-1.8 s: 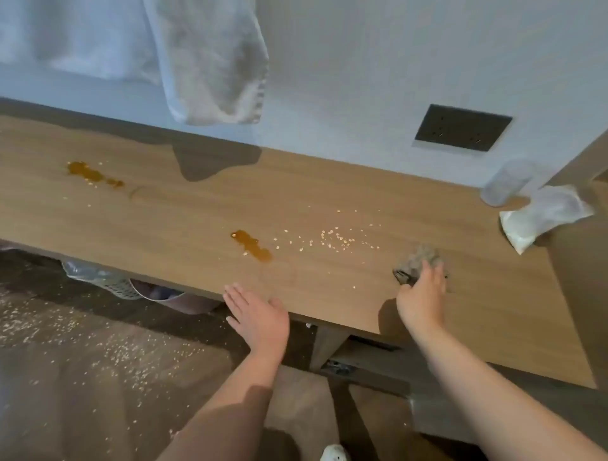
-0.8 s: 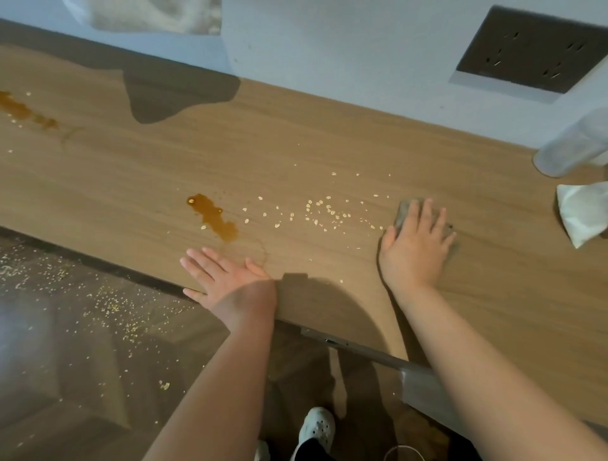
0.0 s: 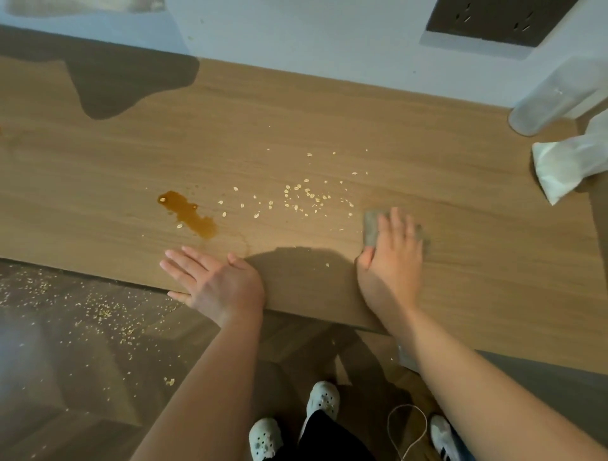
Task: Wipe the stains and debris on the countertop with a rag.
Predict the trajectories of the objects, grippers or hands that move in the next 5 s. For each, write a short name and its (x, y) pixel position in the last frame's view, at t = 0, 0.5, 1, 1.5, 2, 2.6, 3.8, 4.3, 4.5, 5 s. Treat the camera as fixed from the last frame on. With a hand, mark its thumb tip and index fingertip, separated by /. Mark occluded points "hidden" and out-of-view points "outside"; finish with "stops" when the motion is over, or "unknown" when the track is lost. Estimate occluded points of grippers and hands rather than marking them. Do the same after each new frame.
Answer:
gray rag: (389, 234) (393, 248) (381, 260) (390, 256) (364, 269) (349, 270) (337, 213) (362, 224) (345, 222) (419, 198)
left hand: (227, 257)/(181, 251) (225, 259)/(180, 248) (165, 232)/(129, 202) (173, 238)/(140, 206) (175, 237)/(146, 203) (175, 237)/(145, 202) (172, 238)/(146, 205) (173, 237)/(145, 204) (171, 233)/(142, 201) (233, 140)/(228, 117)
right hand: (373, 243)/(385, 212) (381, 261)/(392, 228) (365, 273)/(383, 244) (373, 263)/(403, 246) (340, 272)/(372, 255) (331, 278)/(358, 254) (321, 224)/(341, 196) (351, 238)/(365, 209) (331, 237)/(350, 209) (402, 208)/(429, 191)

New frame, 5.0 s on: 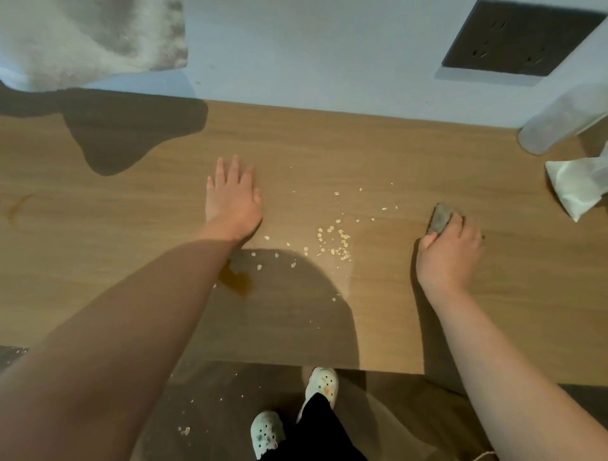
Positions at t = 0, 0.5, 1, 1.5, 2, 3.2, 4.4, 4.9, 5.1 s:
gray rag: (450, 226) (404, 184) (369, 163) (359, 141) (367, 148) (368, 206) (312, 141) (330, 138) (303, 180)
left hand: (255, 184)/(246, 159) (249, 176)/(244, 148) stops
right hand: (435, 238)/(458, 218) (392, 198)/(406, 172) (366, 175)/(368, 152) (361, 149)/(354, 126) (359, 153)/(359, 139) (369, 210)/(362, 190) (310, 142)/(301, 133) (328, 136)/(319, 123) (303, 189)/(286, 185)

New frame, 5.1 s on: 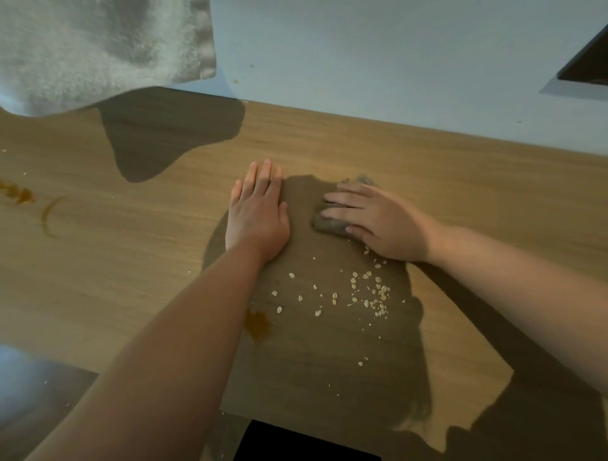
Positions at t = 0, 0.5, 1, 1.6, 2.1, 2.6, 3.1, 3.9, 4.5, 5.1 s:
gray rag: (342, 209) (407, 211) (465, 261) (356, 278) (353, 275) (421, 334) (381, 379) (389, 336) (316, 244) (333, 208)
oat flakes: (371, 293) (371, 293) (371, 293) (318, 305) (264, 322) stops
left hand: (281, 198)/(275, 162) (280, 196)/(274, 161) (281, 196)/(275, 159) (162, 273)/(158, 237) (162, 293)/(155, 252) (164, 291)/(158, 251) (161, 312)/(160, 271) (158, 298)/(140, 261) (161, 297)/(141, 259) (166, 299)/(141, 260)
right hand: (341, 223)/(321, 211) (410, 216)/(397, 190) (461, 264)/(466, 235) (347, 287)/(352, 256) (355, 279)/(357, 251) (411, 339)/(425, 310) (361, 386)/(387, 355) (376, 342)/(409, 319) (302, 251)/(313, 221) (327, 213)/(328, 185)

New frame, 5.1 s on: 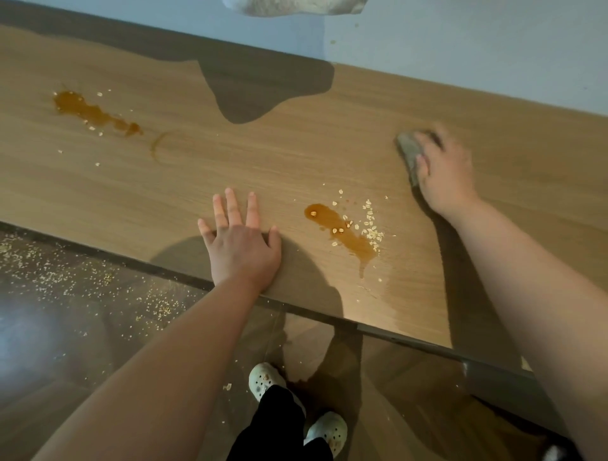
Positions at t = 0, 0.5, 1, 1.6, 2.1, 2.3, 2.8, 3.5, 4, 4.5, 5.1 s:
gray rag: (421, 154) (422, 134) (385, 200) (407, 228) (380, 231) (426, 250) (390, 211) (434, 252) (400, 281) (344, 249) (377, 223)
oat flakes: (370, 229) (370, 229) (370, 229) (370, 230) (346, 228) (300, 205) stops
left hand: (271, 224)/(248, 188) (271, 223)/(248, 188) (271, 223)/(248, 187) (273, 223)/(249, 188) (251, 223)/(247, 187) (223, 216)/(222, 177) stops
right hand: (419, 156)/(415, 136) (410, 135)/(415, 115) (390, 205)/(379, 179) (391, 239)/(407, 212) (363, 237)/(392, 214) (409, 257)/(444, 242) (378, 214)/(405, 194) (424, 262)/(448, 241) (381, 287)/(416, 272) (320, 252)/(360, 236) (366, 227)/(395, 206)

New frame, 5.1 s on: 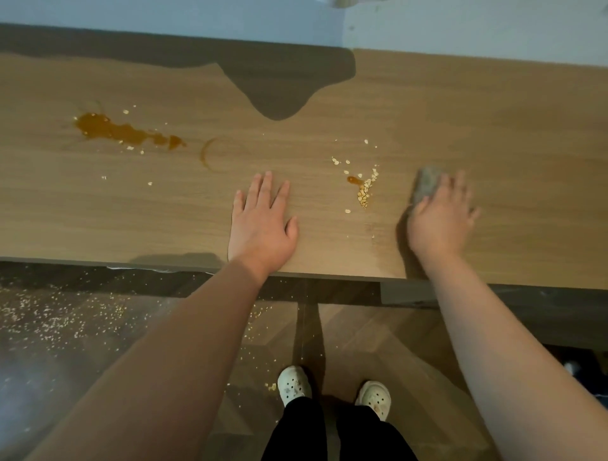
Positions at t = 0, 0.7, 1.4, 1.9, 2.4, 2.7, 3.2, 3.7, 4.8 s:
gray rag: (436, 192) (411, 148) (433, 84) (416, 78) (409, 85) (356, 92) (370, 111) (390, 113) (399, 148)
left hand: (294, 211)/(284, 174) (303, 165)/(296, 134) (302, 169)/(296, 136) (305, 167)/(299, 139) (306, 166)/(296, 139) (307, 166)/(297, 137) (306, 167)/(296, 140) stops
right hand: (429, 198)/(449, 174) (404, 159)/(411, 132) (424, 92)/(436, 78) (410, 86)/(418, 66) (410, 92)/(410, 72) (361, 100)/(350, 79) (380, 121)/(358, 105) (394, 124)/(381, 98) (406, 162)/(390, 138)

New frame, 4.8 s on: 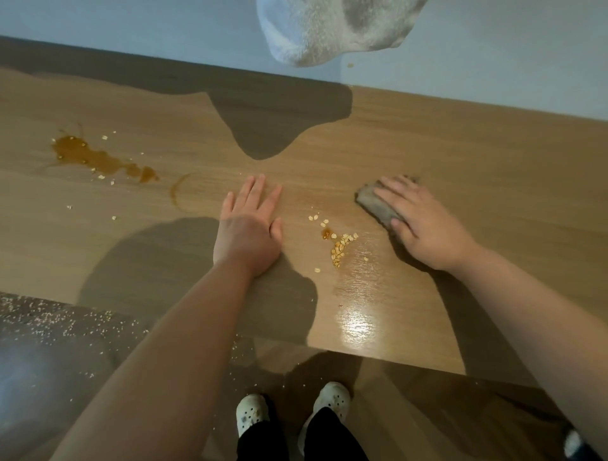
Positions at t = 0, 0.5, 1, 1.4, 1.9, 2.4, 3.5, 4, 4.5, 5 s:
gray rag: (385, 202) (413, 233) (334, 221) (362, 231) (318, 273) (301, 275) (269, 211) (280, 241) (289, 288) (291, 291)
oat flakes: (338, 247) (338, 247) (338, 247) (338, 247) (338, 247) (288, 231) (245, 224) stops
left hand: (278, 215)/(276, 179) (249, 257)/(254, 216) (222, 269)/(221, 225) (222, 269)/(224, 229) (223, 270)/(224, 227) (163, 249)/(138, 212) (168, 249)/(141, 211) stops
right hand: (391, 218)/(378, 188) (397, 248)/(416, 216) (332, 230)/(340, 197) (365, 244)/(365, 206) (298, 283)/(323, 249) (275, 281)/(312, 254) (254, 219)/(272, 183) (271, 256)/(286, 219) (276, 304)/(287, 260) (267, 297)/(303, 274)

